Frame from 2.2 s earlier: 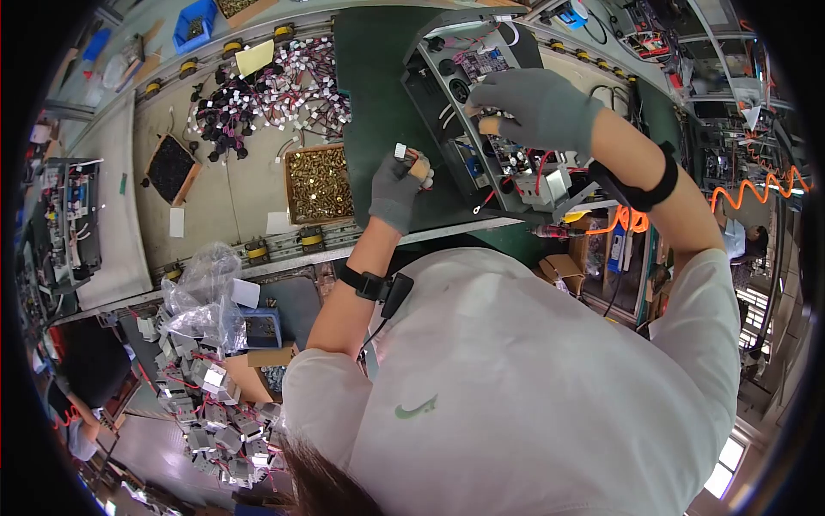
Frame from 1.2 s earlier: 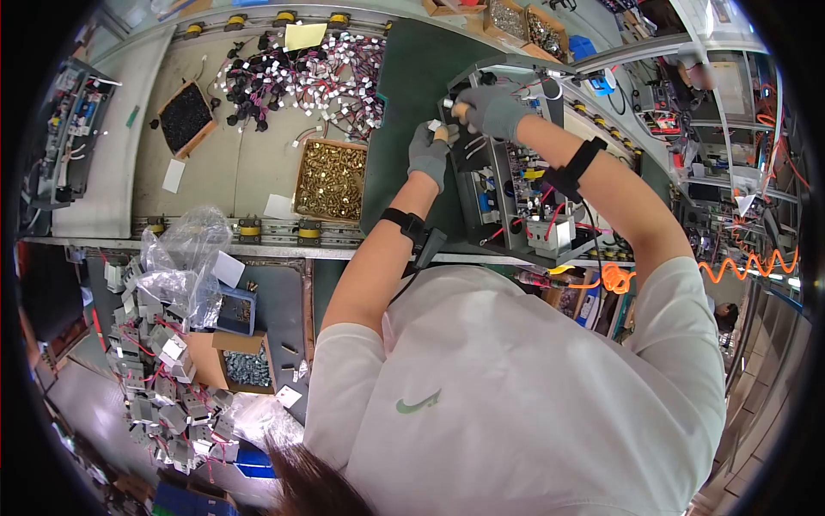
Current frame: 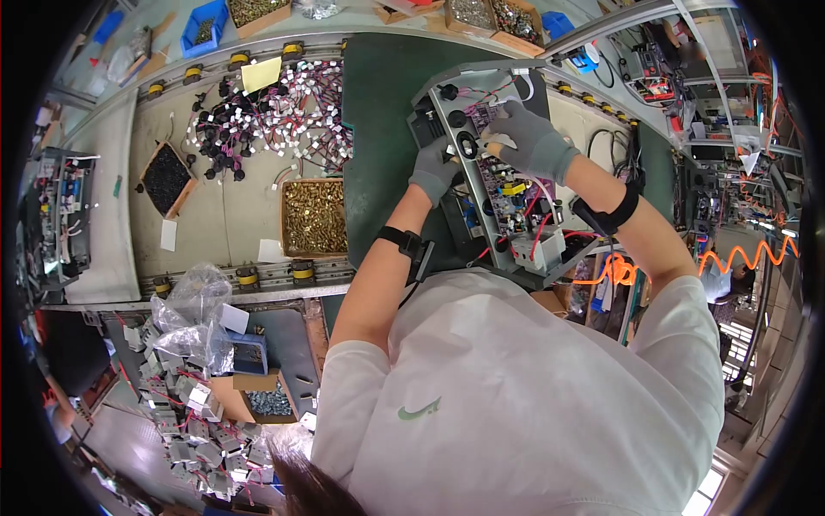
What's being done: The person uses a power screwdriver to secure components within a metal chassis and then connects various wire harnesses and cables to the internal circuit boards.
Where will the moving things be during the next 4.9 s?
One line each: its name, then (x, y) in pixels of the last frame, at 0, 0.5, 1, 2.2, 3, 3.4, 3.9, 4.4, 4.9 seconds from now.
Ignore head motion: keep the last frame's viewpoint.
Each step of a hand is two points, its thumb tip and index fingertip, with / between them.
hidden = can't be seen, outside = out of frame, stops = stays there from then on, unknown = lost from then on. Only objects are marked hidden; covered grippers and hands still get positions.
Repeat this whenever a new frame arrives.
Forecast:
short red-black wire harness with white plugs: (450, 152) (440, 147) (424, 151) hidden hidden (451, 133) (476, 145) stops
left hand: (461, 161)/(463, 142) (457, 154)/(453, 136) (434, 163)/(427, 145) (460, 161)/(463, 145) (449, 172)/(451, 155) (453, 153)/(451, 133) (479, 156)/(471, 141) stops
right hand: (498, 148)/(492, 134) (474, 152)/(469, 135) (513, 123)/(505, 118) (480, 148)/(475, 133) (472, 146)/(472, 135) (486, 144)/(487, 133) (541, 151)/(532, 140) (547, 130)/(544, 124) (524, 122)/(515, 120)

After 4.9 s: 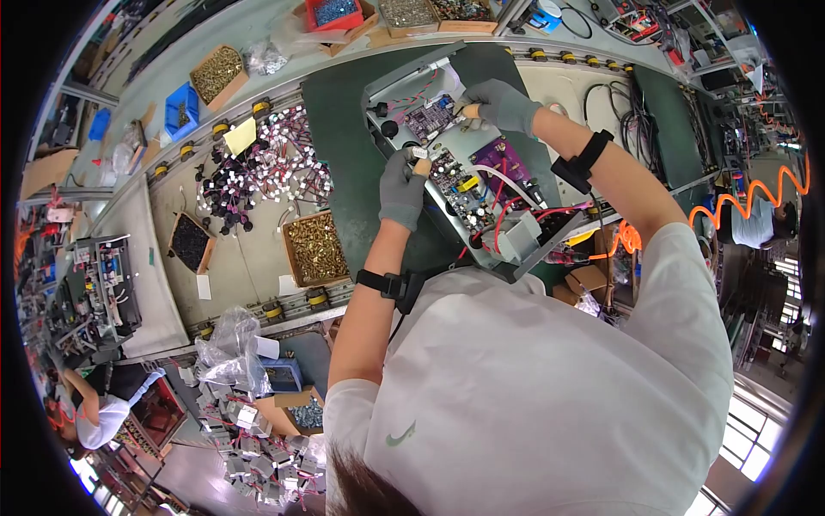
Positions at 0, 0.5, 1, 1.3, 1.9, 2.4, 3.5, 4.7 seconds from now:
short red-black wire harness with white plugs: (419, 154) (414, 146) (411, 147) (411, 147) (416, 147) (421, 131) stops
left hand: (426, 163)/(418, 153) (419, 154)/(409, 141) (412, 154)/(419, 147) (412, 155)/(418, 147) (414, 151)/(416, 140) (420, 141)/(416, 131) (415, 147)/(420, 131) (416, 137)/(425, 125)
right hand: (464, 111)/(458, 112) (469, 110)/(457, 107) (468, 109)/(456, 107) (469, 108)/(457, 106) (473, 113)/(460, 112) (495, 157)/(479, 136) (569, 212)/(562, 206) (566, 200)/(557, 202)

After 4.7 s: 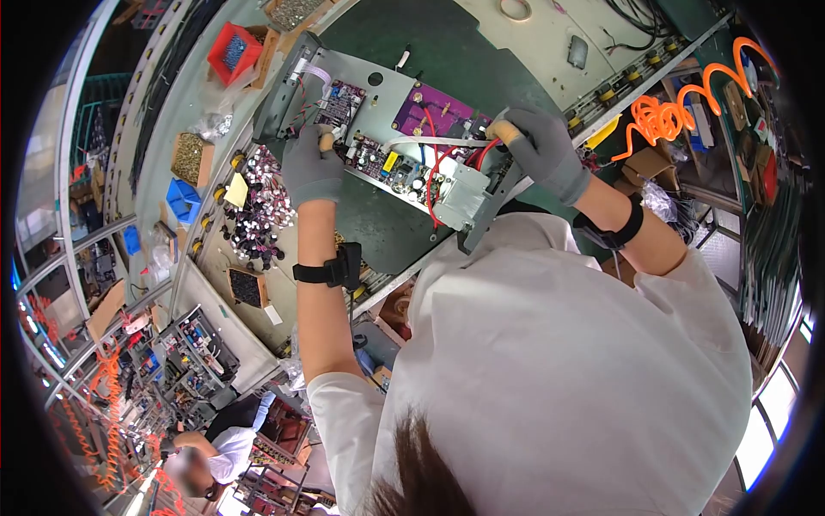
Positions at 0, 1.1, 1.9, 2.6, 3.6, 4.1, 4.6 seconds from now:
left hand: (323, 145)/(324, 130) (339, 129)/(325, 127) (342, 130)/(328, 132) (397, 185)/(391, 186) (368, 157)/(363, 140) (343, 214)/(327, 200) (390, 206)/(377, 185)
right hand: (503, 129)/(498, 133) (505, 126)/(500, 129) (505, 125)/(500, 129) (464, 219)/(466, 205) (467, 199)/(473, 192) (570, 110)/(557, 99) (453, 204)/(450, 192)

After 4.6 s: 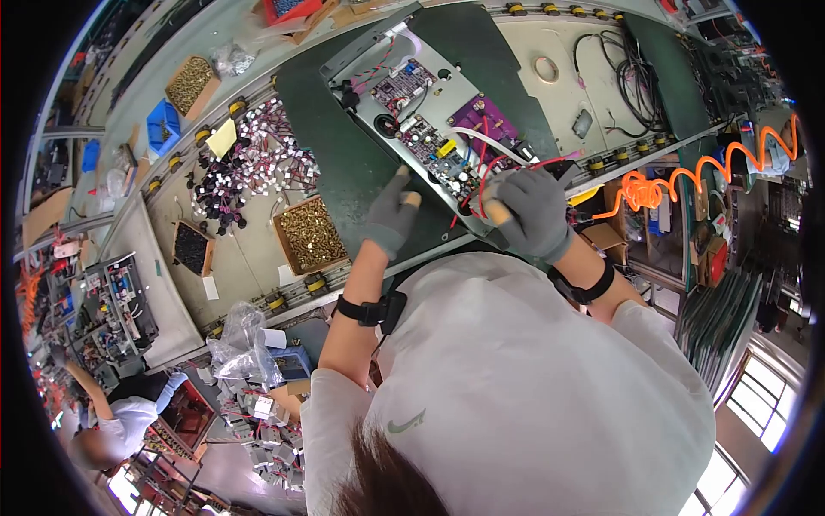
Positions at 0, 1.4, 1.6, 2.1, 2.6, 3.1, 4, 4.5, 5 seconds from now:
open metal chassis with circuit boards: (441, 126) (603, 95) (603, 97) (603, 99) (597, 99) (590, 99) (586, 98) (525, 99) (423, 129)
green conveyor pallet: (412, 132) (543, 84) (539, 81) (508, 75) (508, 75) (508, 75) (526, 93) (480, 110) (402, 135)
twisted blue-red wire harness with white plugs: hidden hidden hidden hidden hidden hidden (351, 138) (383, 138) (358, 165)
twisted purple wire harness with white plugs: hidden hidden hidden hidden hidden hidden (349, 134) (383, 106) (364, 158)
short red-black wire harness with white plugs: hidden hidden hidden hidden hidden hidden (347, 142) (377, 152) (343, 190)
left hand: (411, 195)/(399, 172) (297, 195)/(294, 190) (286, 196)/(278, 189) (251, 199)/(245, 204) (270, 190)/(264, 196) (383, 139)/(378, 131) (345, 131)/(349, 138) (375, 154)/(385, 156) (366, 190)/(374, 181)
right hand: (506, 201)/(507, 190) (670, 143)/(669, 130) (671, 142)/(669, 130) (669, 144)/(668, 133) (664, 146)/(661, 135) (660, 146)/(657, 134) (654, 146)/(652, 136) (600, 172)/(611, 155) (520, 244)/(521, 204)

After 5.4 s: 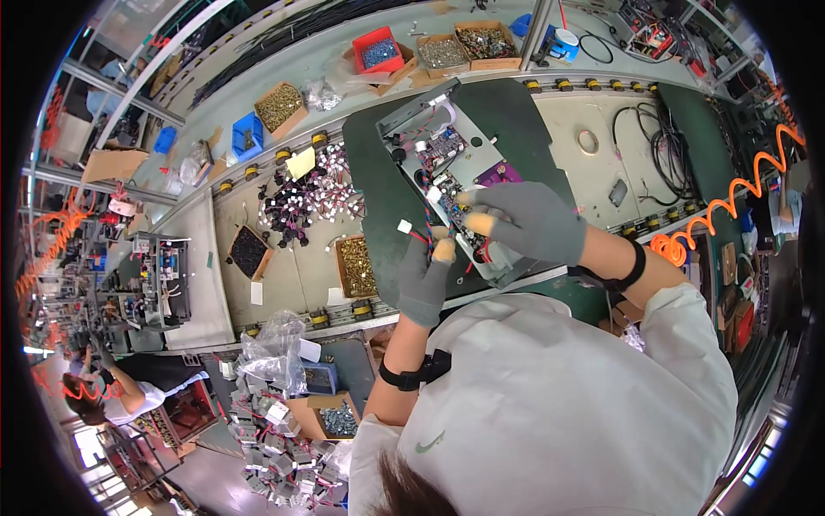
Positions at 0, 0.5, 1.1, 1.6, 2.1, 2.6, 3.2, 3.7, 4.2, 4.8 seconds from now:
twisted blue-red wire harness with white plugs: (445, 217) (442, 212) (450, 263) (435, 239) (431, 156) (419, 157) (415, 161) (420, 161) (422, 159) (433, 154)
twisted purple wire harness with white plugs: (427, 193) (421, 195) (417, 200) (400, 211) (380, 230) (374, 226) (371, 229) (371, 236) (369, 243) (378, 243)
short red-black wire harness with white plugs: (420, 237) (410, 247) (403, 239) (389, 251) (381, 255) (377, 256) (374, 256) (373, 259) (375, 266) (380, 273)
left hand: (443, 245)/(444, 233) (429, 250)/(435, 236) (432, 241)/(427, 226) (425, 248)/(421, 239) (408, 250)/(407, 238) (402, 254)/(404, 244) (396, 254)/(399, 244) (394, 256)/(397, 248) (395, 261)/(399, 253) (402, 267)/(403, 257)
right hand: (481, 229)/(478, 216) (445, 196)/(436, 206) (444, 239)/(451, 256) (449, 240)/(436, 232) (452, 162)/(445, 162) (450, 165)/(442, 160) (444, 167)/(440, 164) (442, 167)/(439, 165) (441, 168)/(437, 159) (451, 138)/(441, 137)

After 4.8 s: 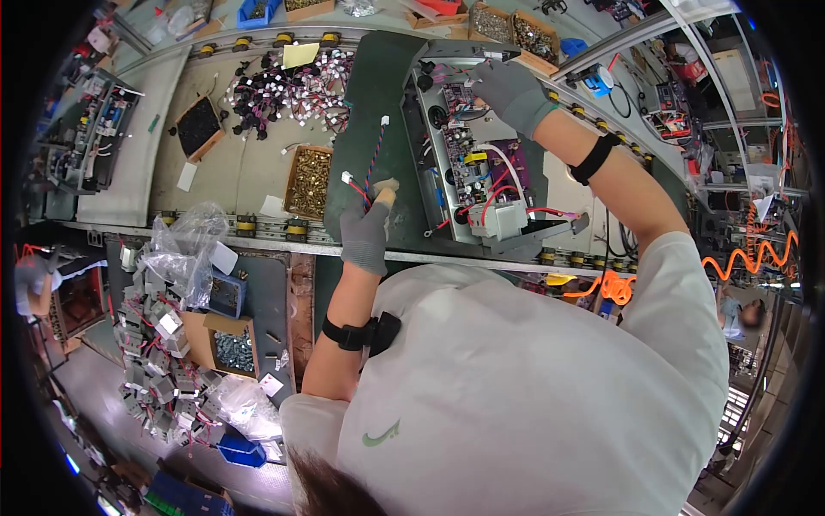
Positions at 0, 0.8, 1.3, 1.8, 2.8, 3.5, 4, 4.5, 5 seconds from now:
twisted blue-red wire harness with white plugs: (464, 99) (467, 109) (468, 107) (468, 110) (470, 115) (469, 106) (467, 113) hidden hidden
twisted purple wire harness with white plugs: (374, 156) (363, 157) (362, 158) (366, 162) (375, 153) (380, 151) (407, 136) (498, 160) (555, 147)
short red-black wire harness with white plugs: (360, 191) (353, 189) (352, 190) (357, 192) (366, 182) (369, 183) (387, 170) (460, 197) (417, 185)
left hand: (390, 193)/(392, 183) (383, 191)/(386, 183) (381, 192)/(385, 186) (384, 194)/(386, 188) (394, 184)/(396, 179) (396, 187)/(400, 177) (403, 177)/(420, 173) (461, 208)/(474, 202) (432, 190)/(442, 192)
right hand: (491, 95)/(482, 88) (488, 107)/(480, 102) (484, 103)/(478, 95) (483, 100)/(482, 94) (492, 113)/(497, 112) (486, 99)/(492, 107) (481, 101)/(504, 93) (528, 121)/(497, 132) (573, 157)/(568, 151)

